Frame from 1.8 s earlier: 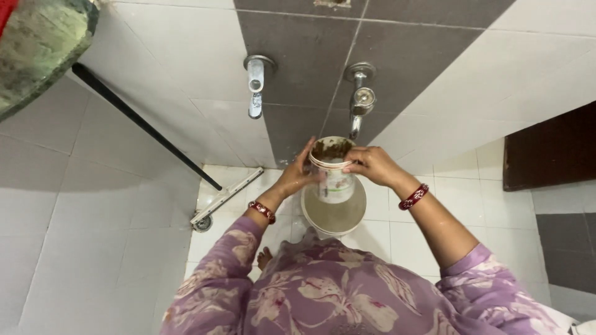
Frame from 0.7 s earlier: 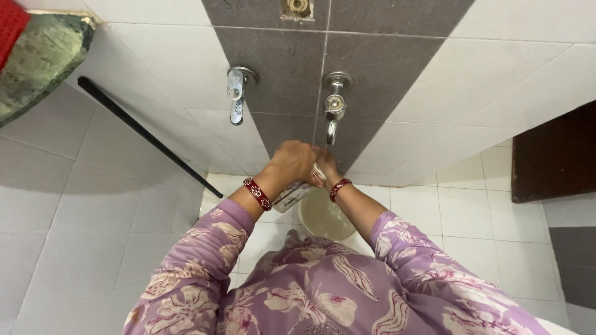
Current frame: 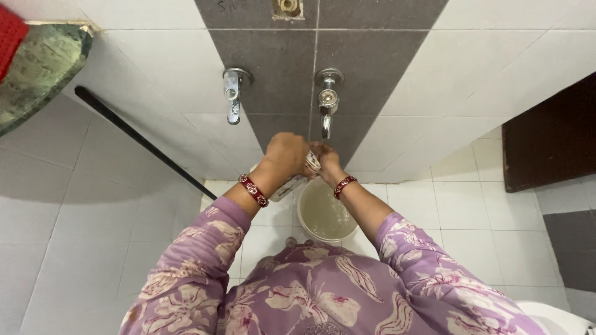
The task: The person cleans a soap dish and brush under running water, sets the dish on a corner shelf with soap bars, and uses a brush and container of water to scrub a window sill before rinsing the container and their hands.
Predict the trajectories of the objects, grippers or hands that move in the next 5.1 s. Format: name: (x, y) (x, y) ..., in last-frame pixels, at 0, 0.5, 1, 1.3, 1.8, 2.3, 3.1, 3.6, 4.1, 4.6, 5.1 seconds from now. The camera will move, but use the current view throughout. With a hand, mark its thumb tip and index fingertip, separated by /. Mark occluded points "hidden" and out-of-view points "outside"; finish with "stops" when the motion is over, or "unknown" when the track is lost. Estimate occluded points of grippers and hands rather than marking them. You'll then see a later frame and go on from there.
stained white plastic container: (292, 179) (279, 173) (275, 187) (276, 189) (288, 184) (324, 159) (322, 166) (366, 171) (369, 185) (308, 155) (314, 151)
left hand: (311, 180)/(296, 158) (285, 189)/(262, 165) (282, 199)/(262, 173) (283, 202)/(262, 177) (296, 191)/(277, 172) (321, 176)/(317, 154) (309, 172)/(308, 159) (340, 144)/(343, 147) (334, 135)/(339, 134) (336, 137)/(334, 135) (314, 155)/(312, 136)
right hand: (316, 148)/(314, 143) (314, 115)/(338, 84) (317, 105)/(324, 115) (316, 119)/(329, 131) (319, 82)/(328, 84) (342, 90)/(339, 81) (321, 180)/(326, 172) (347, 126)/(349, 128) (345, 181)/(346, 168) (312, 152)/(308, 142) (310, 151)/(317, 146)

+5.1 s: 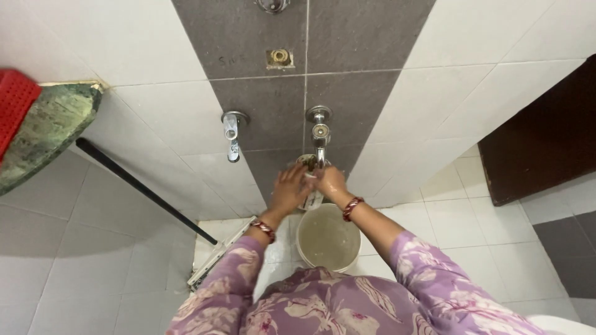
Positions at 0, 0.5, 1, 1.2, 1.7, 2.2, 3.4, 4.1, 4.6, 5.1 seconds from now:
stained white plastic container: (310, 182) (308, 199) (311, 189) (315, 188) (311, 189) (319, 185) (138, 214) (128, 272) (268, 244) (292, 212)
blue scrub brush: hidden hidden hidden hidden hidden hidden hidden hidden (299, 212) (317, 195)
left hand: (310, 186)/(307, 168) (300, 202)/(306, 191) (309, 183)/(307, 173) (319, 191)/(321, 181) (314, 179)/(313, 175) (294, 134)/(295, 130) (163, 239)/(129, 242) (148, 284)/(121, 290) (283, 254)/(261, 238) (303, 220)/(290, 207)
right hand: (306, 182)/(313, 177) (307, 156)/(308, 153) (309, 181)/(307, 166) (318, 184)/(318, 176) (317, 204)/(321, 195) (318, 202)/(319, 201) (124, 202)/(95, 182) unknown

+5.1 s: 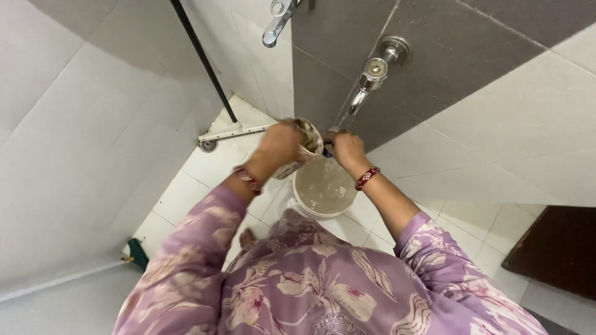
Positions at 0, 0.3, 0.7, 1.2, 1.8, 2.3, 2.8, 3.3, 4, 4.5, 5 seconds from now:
stained white plastic container: (299, 148) (215, 169) (108, 259) outside outside outside outside outside outside (76, 256) (83, 234)
blue scrub brush: (330, 147) (328, 139) (229, 170) outside outside hidden hidden hidden hidden hidden hidden
left hand: (304, 161)/(299, 143) (226, 183)/(198, 172) (129, 262)/(94, 277) outside outside outside outside outside outside (80, 256)/(90, 253) (132, 246)/(131, 238)
right hand: (330, 146)/(326, 138) (333, 138)/(328, 129) (236, 169)/(227, 161) outside outside unknown

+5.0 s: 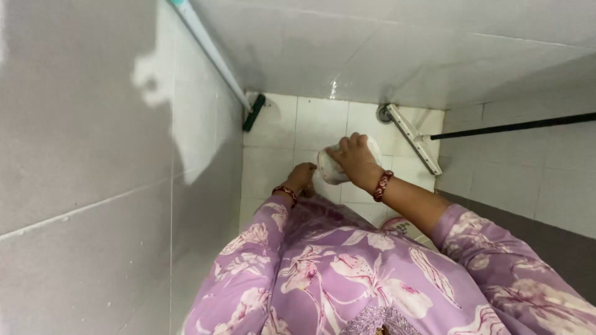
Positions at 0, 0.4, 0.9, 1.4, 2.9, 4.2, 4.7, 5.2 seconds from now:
stained white plastic container: (346, 160) (386, 125) (393, 120) (563, 166) hidden hidden hidden hidden
left hand: (314, 172)/(316, 166) (371, 137)/(362, 112) (408, 102)/(398, 94) (587, 149)/(541, 126) unknown
right hand: (349, 169)/(329, 147) (393, 142)/(412, 116) (487, 183)/(527, 145) (545, 195)/outside unknown

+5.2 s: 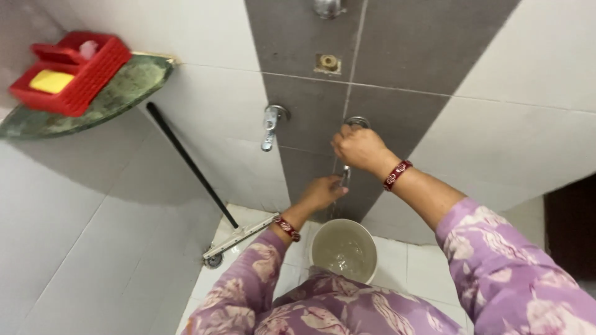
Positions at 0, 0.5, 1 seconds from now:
left hand: (346, 190)/(341, 178) (338, 185)/(332, 173) (260, 193)/(257, 181)
right hand: (334, 144)/(343, 141) (339, 131)/(351, 132) (309, 153)/(319, 117)

